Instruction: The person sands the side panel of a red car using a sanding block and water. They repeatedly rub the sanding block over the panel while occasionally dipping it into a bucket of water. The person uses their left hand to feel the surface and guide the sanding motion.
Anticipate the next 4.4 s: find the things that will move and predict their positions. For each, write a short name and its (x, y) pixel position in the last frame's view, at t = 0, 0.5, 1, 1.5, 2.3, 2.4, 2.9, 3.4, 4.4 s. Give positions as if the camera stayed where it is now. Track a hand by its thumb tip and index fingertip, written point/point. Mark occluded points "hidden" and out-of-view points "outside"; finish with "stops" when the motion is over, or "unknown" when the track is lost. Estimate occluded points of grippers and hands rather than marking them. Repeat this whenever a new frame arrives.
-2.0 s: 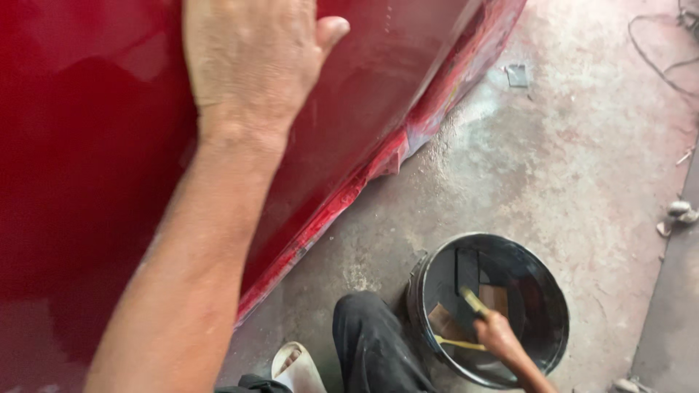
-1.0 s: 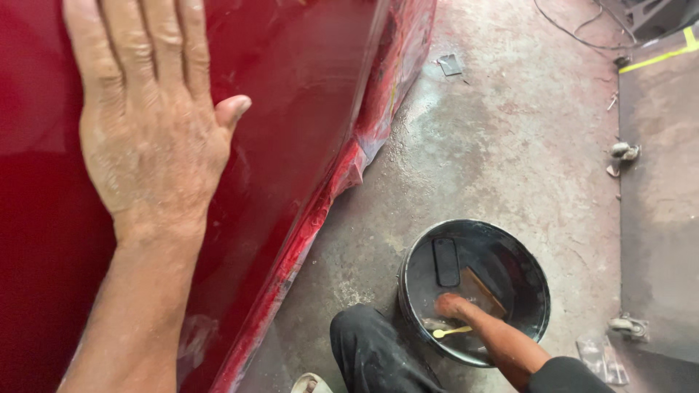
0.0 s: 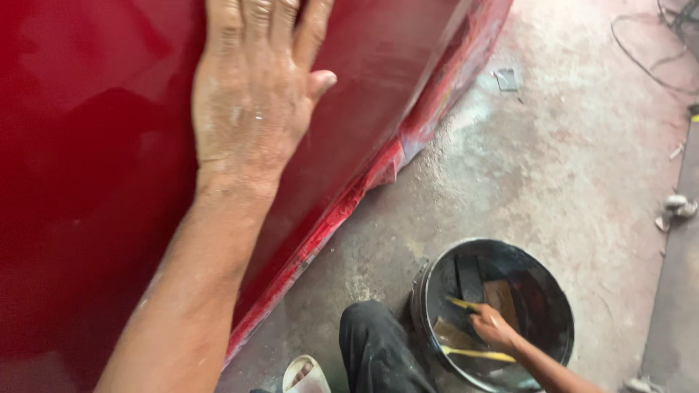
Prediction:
yellow sanding block wrapped in dark sandpaper: (463, 305) (470, 305) (478, 305) (487, 305) outside outside outside outside outside
left hand: (319, 82)/outside (334, 72)/outside (335, 67)/outside (367, 103)/(336, 21) (338, 46)/outside outside outside outside outside
right hand: (466, 313)/(456, 302) (443, 304)/(438, 298) (440, 289)/(437, 285) (468, 302)/(465, 306) outside outside outside outside outside

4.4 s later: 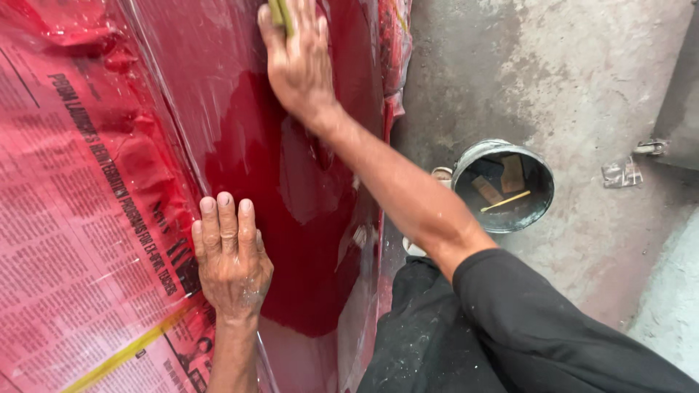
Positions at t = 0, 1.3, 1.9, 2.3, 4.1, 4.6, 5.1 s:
yellow sanding block wrapped in dark sandpaper: (280, 13) outside hidden hidden outside (257, 2) (266, 4)
right hand: (268, 52)/(273, 12) outside outside outside/(297, 0) (243, 1)/outside (278, 22)/(274, 4) (277, 26)/(275, 17)

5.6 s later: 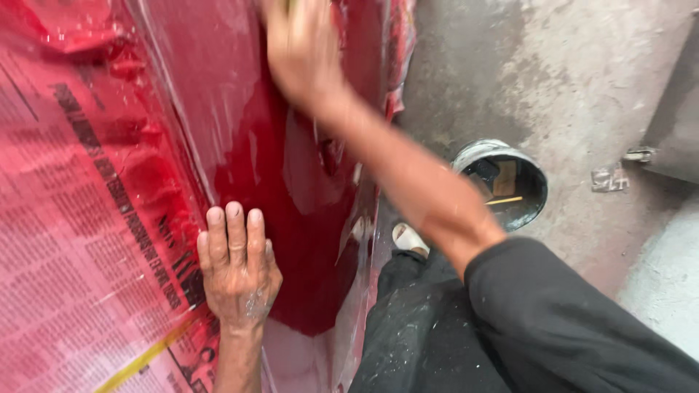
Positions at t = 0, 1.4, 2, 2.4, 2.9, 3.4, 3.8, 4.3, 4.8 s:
yellow sanding block wrapped in dark sandpaper: (288, 5) (326, 98) (309, 101) (318, 95) (311, 75) (281, 197) (320, 178) (324, 131) (346, 103)
right hand: (265, 30)/outside (317, 120)/(309, 147) (294, 112)/(321, 86) (300, 114)/(319, 82) (307, 98)/(300, 107) (301, 199)/(309, 162) (315, 168)/(318, 142) (328, 148)/(310, 149) (336, 112)/(343, 87)

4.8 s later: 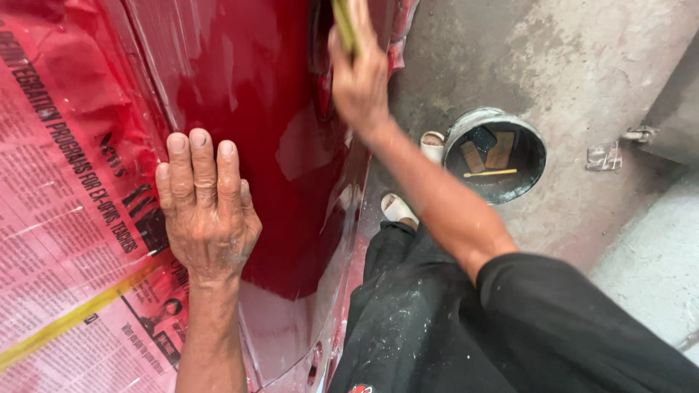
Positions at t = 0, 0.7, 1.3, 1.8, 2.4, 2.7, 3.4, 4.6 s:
yellow sanding block wrapped in dark sandpaper: (345, 26) (325, 19) outside (334, 55) (323, 125) (313, 141) (329, 94) (366, 31)
right hand: (332, 35)/(343, 6) (330, 31)/outside outside outside (317, 131)/(336, 88) (307, 146)/(332, 107) (321, 94)/(339, 51) (384, 11)/(381, 17)

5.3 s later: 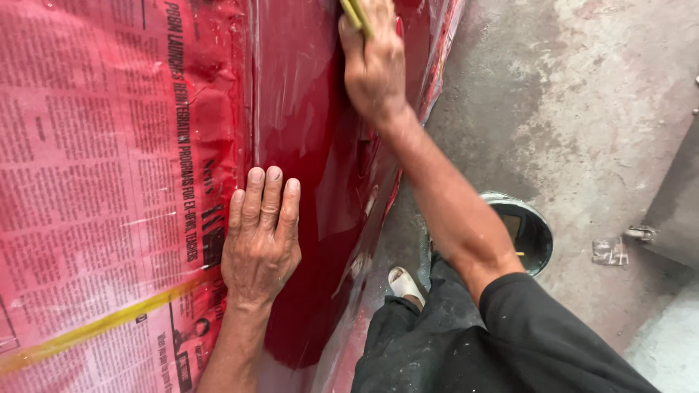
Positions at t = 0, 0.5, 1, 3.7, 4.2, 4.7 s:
yellow sanding block wrapped in dark sandpaper: (355, 15) hidden hidden hidden hidden outside
left hand: (282, 213)/(291, 180) (289, 215)/(298, 176) (292, 212)/(300, 173) (299, 218)/(306, 179) (295, 215)/(302, 177) (289, 212)/(291, 177)

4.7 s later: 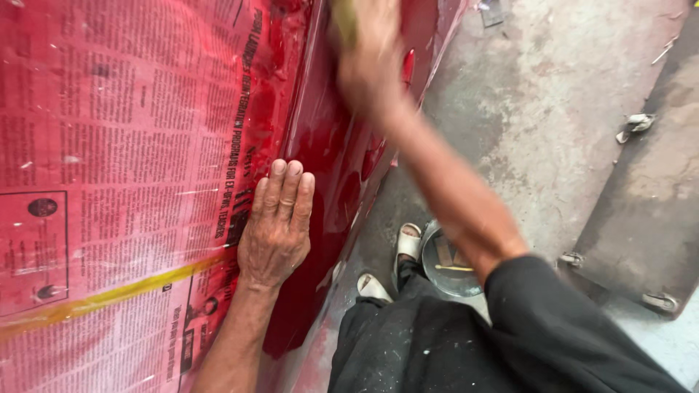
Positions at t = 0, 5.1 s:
left hand: (296, 206)/(306, 173) (338, 228)/(314, 175)

